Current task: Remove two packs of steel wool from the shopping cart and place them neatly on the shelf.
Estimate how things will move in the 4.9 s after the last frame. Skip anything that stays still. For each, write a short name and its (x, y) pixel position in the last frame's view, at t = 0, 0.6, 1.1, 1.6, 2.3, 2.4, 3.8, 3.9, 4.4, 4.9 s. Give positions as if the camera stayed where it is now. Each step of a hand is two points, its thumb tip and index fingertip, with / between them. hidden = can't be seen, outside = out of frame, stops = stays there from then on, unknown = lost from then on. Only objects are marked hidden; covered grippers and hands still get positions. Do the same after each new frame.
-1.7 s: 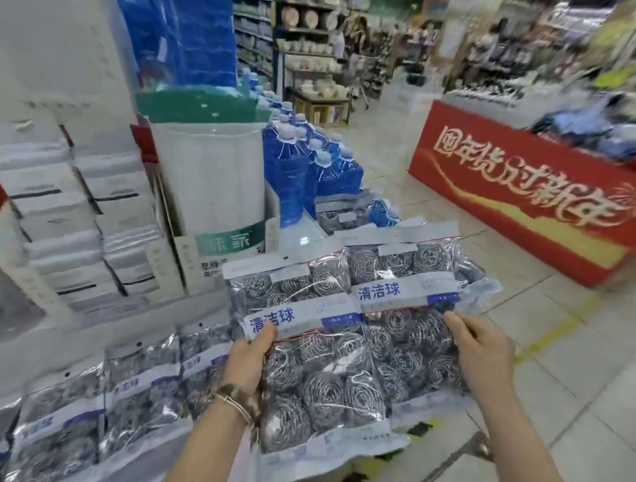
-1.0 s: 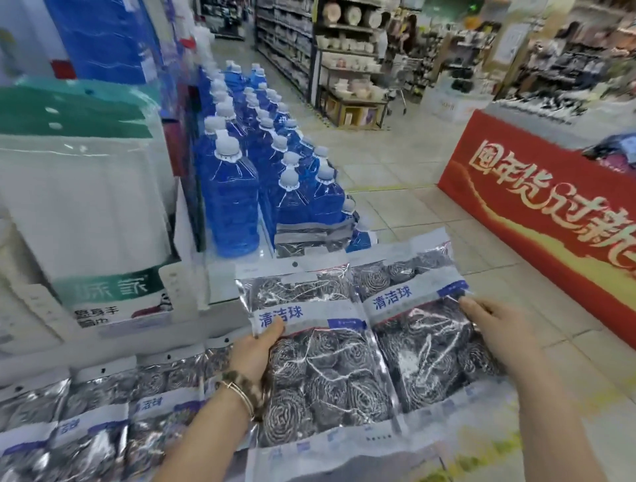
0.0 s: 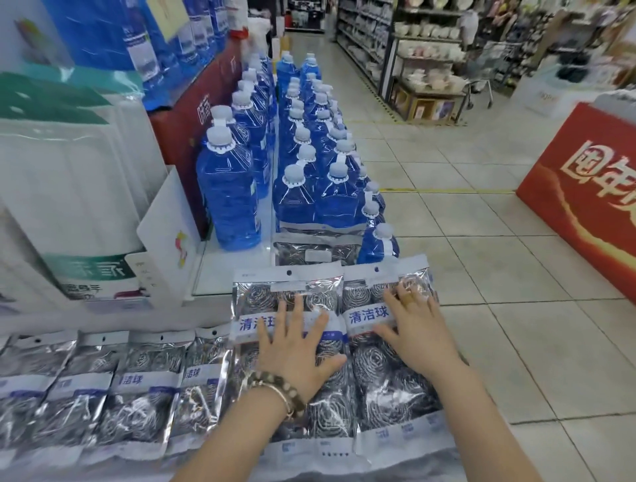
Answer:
large steel wool pack: (397, 358) (401, 352) (396, 353) (390, 340) stops
left hand: (346, 351)/(327, 303) (345, 339)/(325, 299) (336, 336)/(320, 303) (174, 391)/(176, 356) outside unknown
right hand: (375, 316)/(383, 281) (370, 317)/(381, 286) (372, 322)/(386, 289) (227, 365)/(233, 333) outside outside outside outside outside outside

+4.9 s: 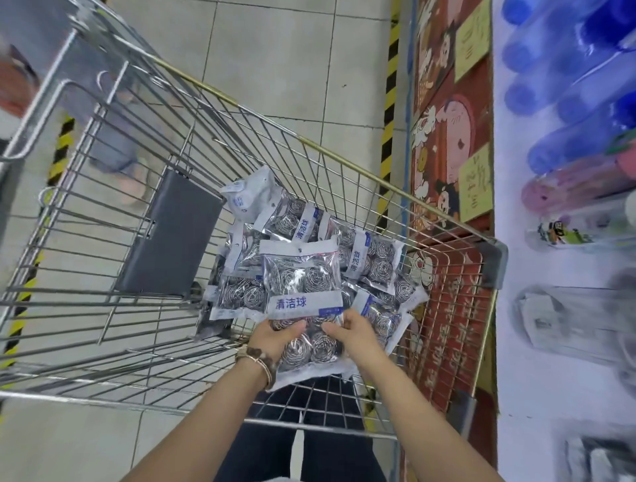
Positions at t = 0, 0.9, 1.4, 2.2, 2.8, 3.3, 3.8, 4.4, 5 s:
small steel wool pack: (304, 310) (269, 315) (290, 284) (486, 481) outside outside outside outside outside
small steel wool pack: (380, 318) (350, 321) (396, 305) outside outside outside outside outside outside
left hand: (317, 319)/(288, 318) (278, 324)/(263, 323) (294, 300)/(284, 285) outside/(458, 417) outside outside outside outside outside
right hand: (321, 326)/(327, 327) (359, 328)/(371, 325) (393, 319)/(409, 321) outside outside outside outside outside outside

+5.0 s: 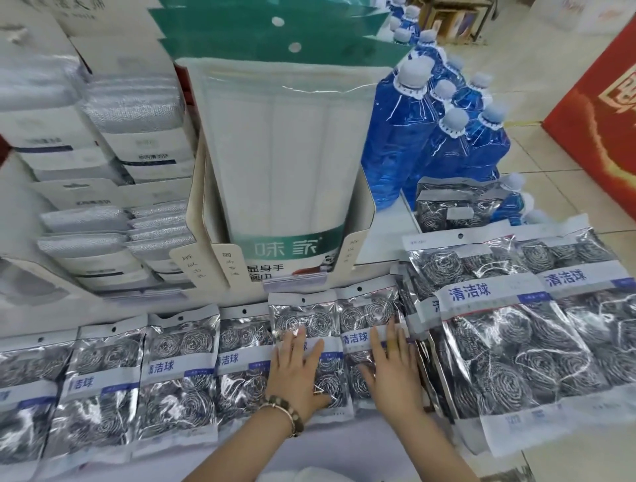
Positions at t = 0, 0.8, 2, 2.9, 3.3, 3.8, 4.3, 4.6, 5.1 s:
small steel wool pack: (376, 340) (371, 342) (370, 355) hidden hidden hidden hidden hidden hidden
left hand: (335, 390)/(320, 330) (334, 393)/(319, 328) (197, 462)/(178, 436) outside outside outside outside outside outside
right hand: (356, 371)/(372, 330) (351, 361)/(377, 323) (258, 409)/(250, 376) outside outside outside outside outside outside

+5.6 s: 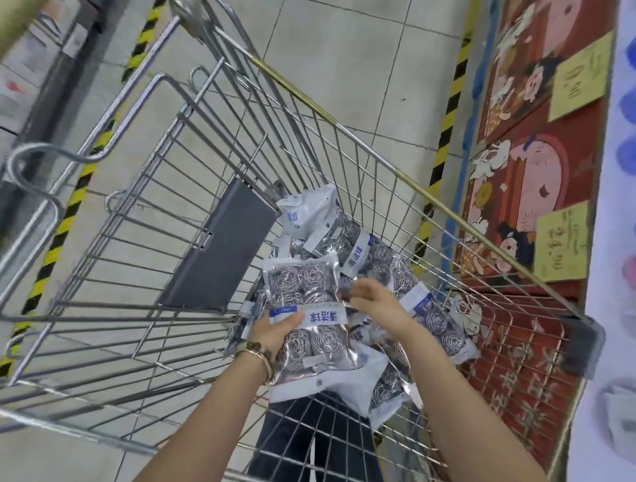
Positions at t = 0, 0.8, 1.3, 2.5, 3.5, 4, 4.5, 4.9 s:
small steel wool pack: (308, 323) (296, 312) (295, 313) outside outside outside outside outside
small steel wool pack: (353, 250) (352, 259) (362, 295) outside hidden hidden hidden hidden
left hand: (307, 311)/(299, 320) (297, 290)/(279, 304) (294, 298)/(286, 307) outside outside outside outside outside
right hand: (349, 301)/(349, 284) (345, 265)/(361, 261) (354, 296)/(382, 277) outside outside outside outside outside

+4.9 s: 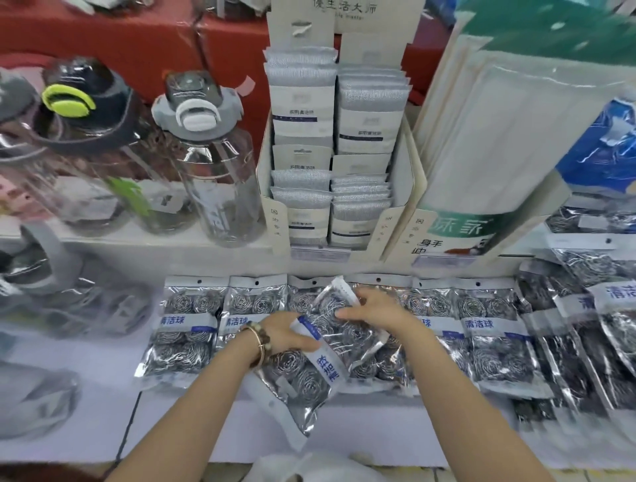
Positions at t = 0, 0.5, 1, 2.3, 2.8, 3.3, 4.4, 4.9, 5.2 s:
small steel wool pack: (316, 356) (315, 320) (297, 329) (313, 327) (314, 323) (314, 323) hidden hidden hidden
small steel wool pack: (380, 343) (380, 343) (380, 343) (376, 323) (378, 326) (378, 326) hidden hidden hidden
left hand: (325, 344)/(316, 336) (296, 338)/(290, 349) (300, 332)/(290, 331) (340, 341)/(323, 303) (317, 338)/(301, 313) (212, 453)/(197, 435) outside outside unknown
right hand: (333, 313)/(341, 301) (340, 320)/(350, 337) (335, 343)/(357, 330) (357, 341)/(367, 309) (355, 334)/(352, 305) (277, 373)/(263, 355) outside outside outside

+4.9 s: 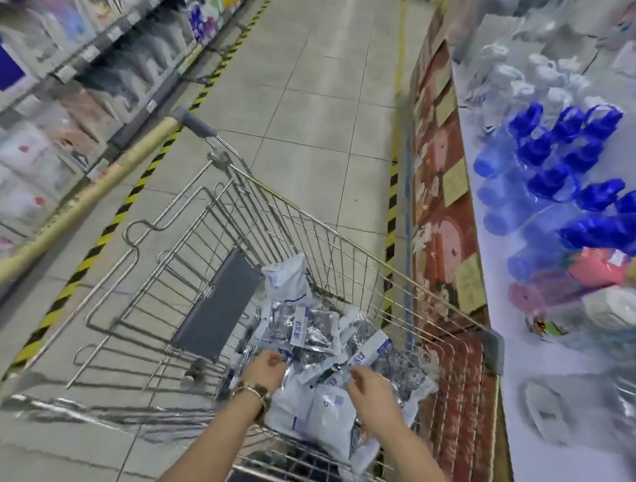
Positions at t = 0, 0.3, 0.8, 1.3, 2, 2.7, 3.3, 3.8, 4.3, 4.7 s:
small steel wool pack: (300, 327) (300, 327) (294, 314) (282, 325) (245, 344) (256, 352) (257, 350) (282, 346) (365, 416) outside
small steel wool pack: hidden hidden hidden hidden (307, 328) (316, 334) (340, 340) (367, 371) outside outside
right hand: (346, 379)/(347, 365) (355, 381)/(352, 371) (343, 363)/(345, 354) (291, 342)/(301, 330) (313, 342)/(320, 335) (319, 344)/(330, 345) (341, 354)/(360, 352) (361, 393)/(385, 385) outside outside

